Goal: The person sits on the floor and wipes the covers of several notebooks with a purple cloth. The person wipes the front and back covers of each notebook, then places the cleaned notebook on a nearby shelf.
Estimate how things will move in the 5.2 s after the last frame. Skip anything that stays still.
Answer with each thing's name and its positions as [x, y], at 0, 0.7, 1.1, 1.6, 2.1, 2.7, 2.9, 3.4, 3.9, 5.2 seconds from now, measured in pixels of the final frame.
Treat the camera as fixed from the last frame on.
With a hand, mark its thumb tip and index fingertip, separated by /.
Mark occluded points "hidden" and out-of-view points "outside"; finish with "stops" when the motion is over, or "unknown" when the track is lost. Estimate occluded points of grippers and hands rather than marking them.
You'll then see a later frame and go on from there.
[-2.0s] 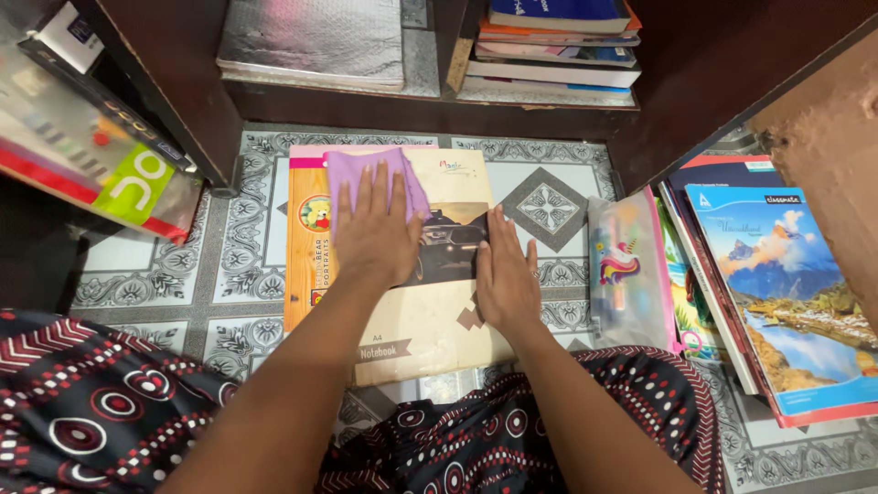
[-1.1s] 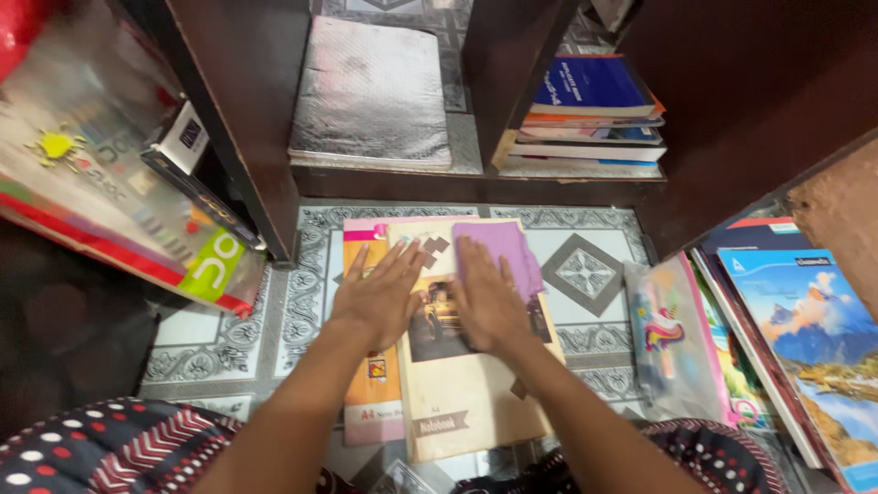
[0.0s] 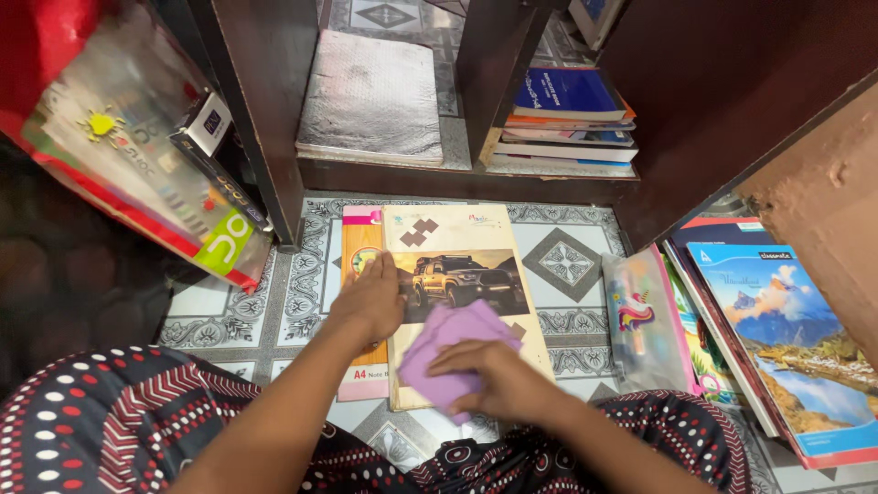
purple cloth: [456, 354] [530, 318] [541, 302] [563, 291] [519, 306] [495, 240] [446, 237] [530, 292] [447, 294] [410, 353]
cream notebook with truck cover: [461, 299] [462, 300] [439, 250] [453, 307] [469, 311] [463, 313] [463, 313] [463, 313] [455, 316] [451, 305]
left hand: [403, 295]/[385, 249] [424, 293]/[411, 272] [442, 213]/[435, 197] [520, 296]/[509, 286] [423, 292]/[428, 256] [434, 317]/[418, 252] [435, 316]/[417, 256] [434, 318]/[412, 249] [407, 317]/[395, 258] [387, 293]/[393, 256]
right hand: [451, 418]/[429, 371] [517, 329]/[516, 298] [539, 306]/[545, 289] [560, 300]/[567, 288] [488, 327]/[499, 287] [459, 246]/[480, 219] [426, 261]/[431, 229] [505, 297]/[521, 274] [442, 310]/[434, 293] [388, 378]/[408, 321]

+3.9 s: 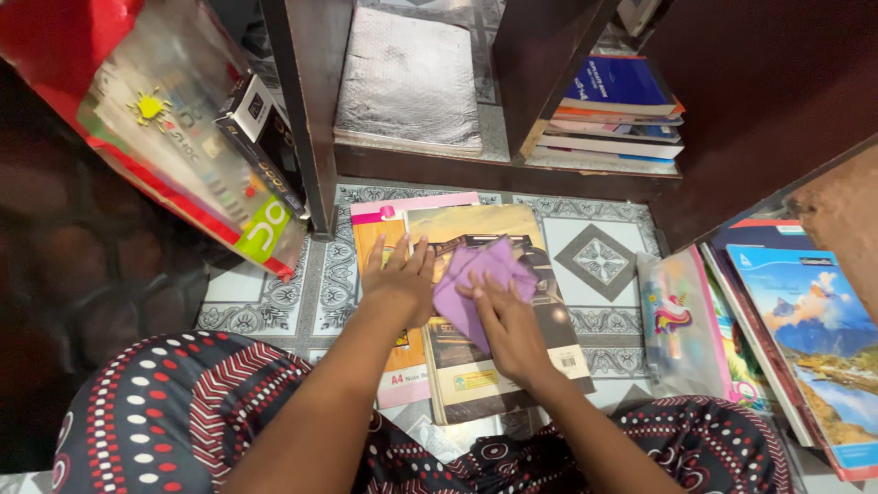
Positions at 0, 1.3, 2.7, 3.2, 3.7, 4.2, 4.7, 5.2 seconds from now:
purple cloth: [483, 285] [445, 343] [458, 227] [513, 243] [552, 290] [511, 355] [477, 361] [520, 254]
left hand: [441, 306]/[430, 246] [422, 281]/[427, 244] [438, 290]/[418, 222] [439, 289]/[418, 217] [443, 285]/[432, 229] [441, 308]/[445, 251] [433, 295]/[429, 240] [442, 291]/[419, 227]
right hand: [478, 301]/[469, 283] [424, 367]/[443, 311] [430, 237]/[445, 200] [488, 244]/[513, 211] [534, 296]/[552, 256] [496, 375]/[504, 316] [455, 383]/[469, 324] [496, 255]/[529, 231]

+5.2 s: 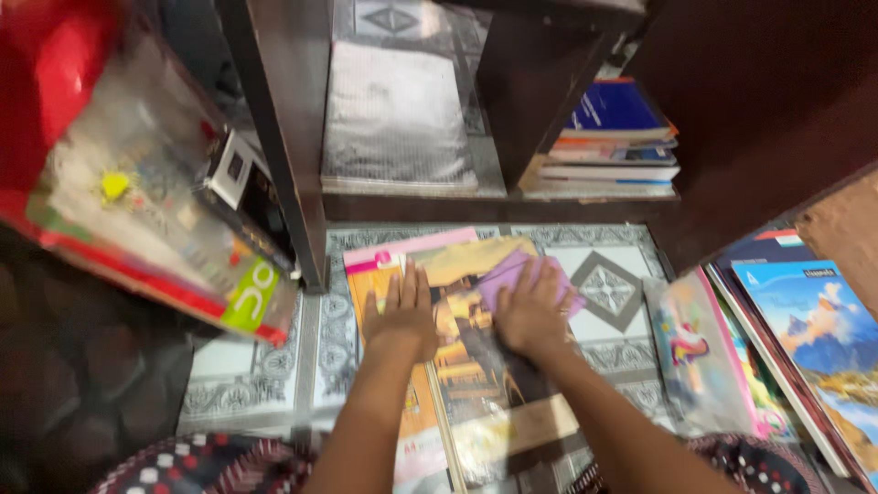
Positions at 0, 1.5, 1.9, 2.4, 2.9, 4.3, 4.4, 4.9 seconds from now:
purple cloth: [530, 285] [511, 404] [567, 386] [559, 315] [475, 261] [475, 263] [469, 262] [534, 298]
cream notebook with truck cover: [491, 354] [501, 346] [494, 347] [505, 351] [504, 344] stops
left hand: [451, 336]/[421, 267] [458, 365]/[450, 289] [449, 357]/[442, 283] [442, 358]/[435, 269] [455, 366]/[426, 264] [456, 363]/[431, 264] [457, 363]/[430, 267] [454, 360]/[425, 259]
right hand: [504, 289]/[536, 260] [497, 434]/[498, 370] [541, 395]/[571, 348] [536, 318]/[566, 284] [452, 280]/[458, 236] [452, 283]/[462, 243] [443, 281]/[451, 239] [510, 311]/[527, 267]

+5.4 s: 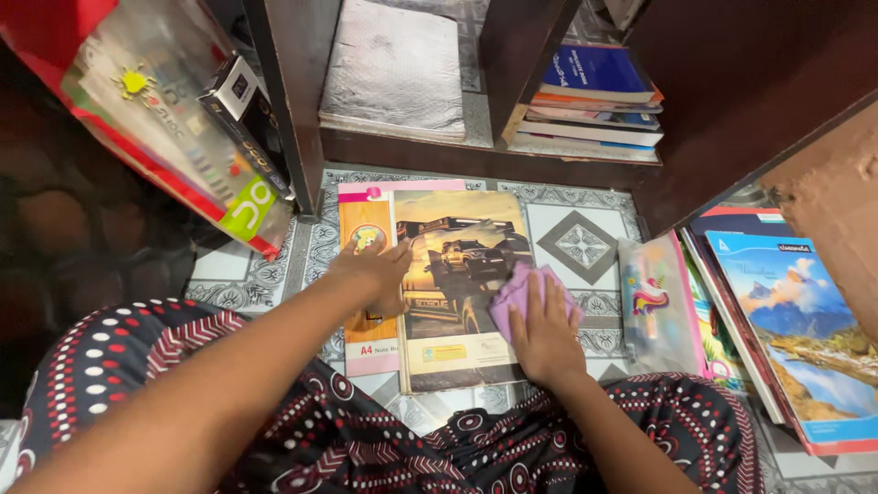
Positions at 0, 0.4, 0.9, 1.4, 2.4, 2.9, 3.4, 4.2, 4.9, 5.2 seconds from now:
purple cloth: [532, 302] [462, 324] [548, 303] [436, 246] [521, 233] [429, 269] [541, 241] [413, 257] [513, 231] [511, 269]
left hand: [409, 310]/[412, 247] [390, 305]/[407, 260] [397, 276]/[411, 222] [397, 243]/[408, 200] [399, 264]/[400, 209] [388, 258]/[398, 210] [388, 248]/[397, 215] [394, 242]/[413, 203] [408, 262]/[406, 205] [398, 273]/[394, 205]
right hand: [509, 305]/[535, 270] [425, 339]/[458, 297] [526, 298]/[559, 279] [429, 281]/[424, 232] [501, 242]/[526, 210] [398, 290]/[429, 246] [520, 246]/[544, 222] [392, 287]/[408, 242] [497, 243]/[525, 215] [506, 275]/[538, 256]

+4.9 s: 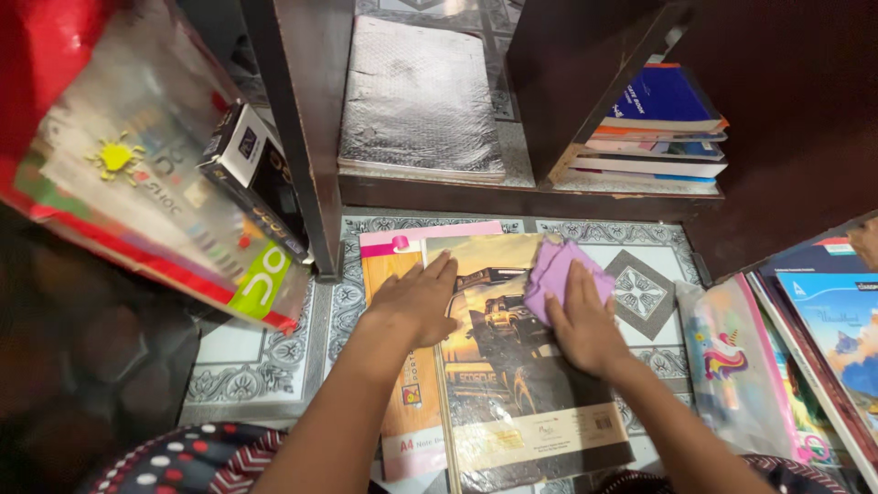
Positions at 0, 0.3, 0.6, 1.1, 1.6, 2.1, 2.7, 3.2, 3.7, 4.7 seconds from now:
purple cloth: [567, 280] [571, 329] [566, 295] [454, 264] [515, 324] [589, 382] [575, 366] [550, 337] [483, 301] [600, 328]
cream notebook with truck cover: [521, 354] [520, 353] [516, 358] [515, 347] [510, 350] [512, 351] [501, 350] [503, 344] [515, 340] [546, 367]
left hand: [455, 327]/[449, 257] [444, 341]/[436, 259] [435, 341]/[420, 257] [413, 305]/[416, 274] [423, 309]/[425, 280] [457, 367]/[465, 312] [456, 360]/[458, 294] [459, 347]/[457, 281] [440, 321]/[442, 257] [463, 314]/[449, 270]
right hand: [550, 295]/[579, 261] [566, 338]/[600, 313] [566, 303]/[585, 280] [441, 307]/[447, 259] [497, 370]/[508, 315] [570, 391]/[569, 357] [571, 373]/[593, 327] [546, 344]/[564, 294] [459, 313]/[474, 264] [572, 306]/[604, 275]

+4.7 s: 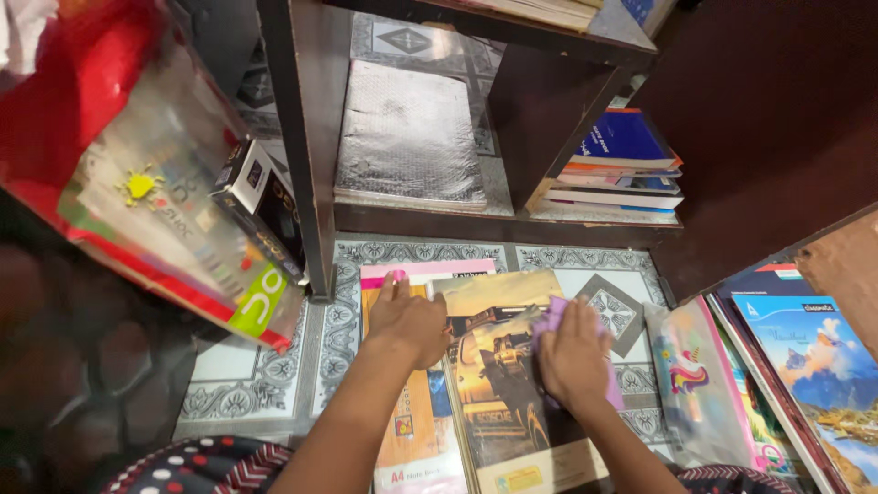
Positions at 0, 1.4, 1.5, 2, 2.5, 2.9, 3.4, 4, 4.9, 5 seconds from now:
purple cloth: [576, 349] [568, 340] [561, 325] [480, 350] [561, 318] [473, 345] [606, 391] [566, 332] [515, 406] [487, 411]
cream notebook with truck cover: [524, 384] [514, 380] [509, 381] [528, 380] [511, 384] [534, 398] [520, 402] [507, 367] stops
left hand: [447, 333]/[434, 293] [417, 320]/[419, 281] [420, 328]/[419, 282] [415, 324]/[415, 276] [420, 326]/[429, 281] [421, 322]/[428, 281] [458, 365]/[458, 312] [458, 394]/[456, 302] [448, 329]/[468, 263] [453, 323]/[474, 259]
right hand: [550, 328]/[579, 299] [533, 302]/[565, 283] [526, 293]/[555, 274] [439, 372]/[435, 324] [516, 294]/[543, 269] [413, 365]/[417, 323] [562, 372]/[584, 340] [518, 316]/[536, 288] [480, 412]/[510, 356] [452, 433]/[475, 367]

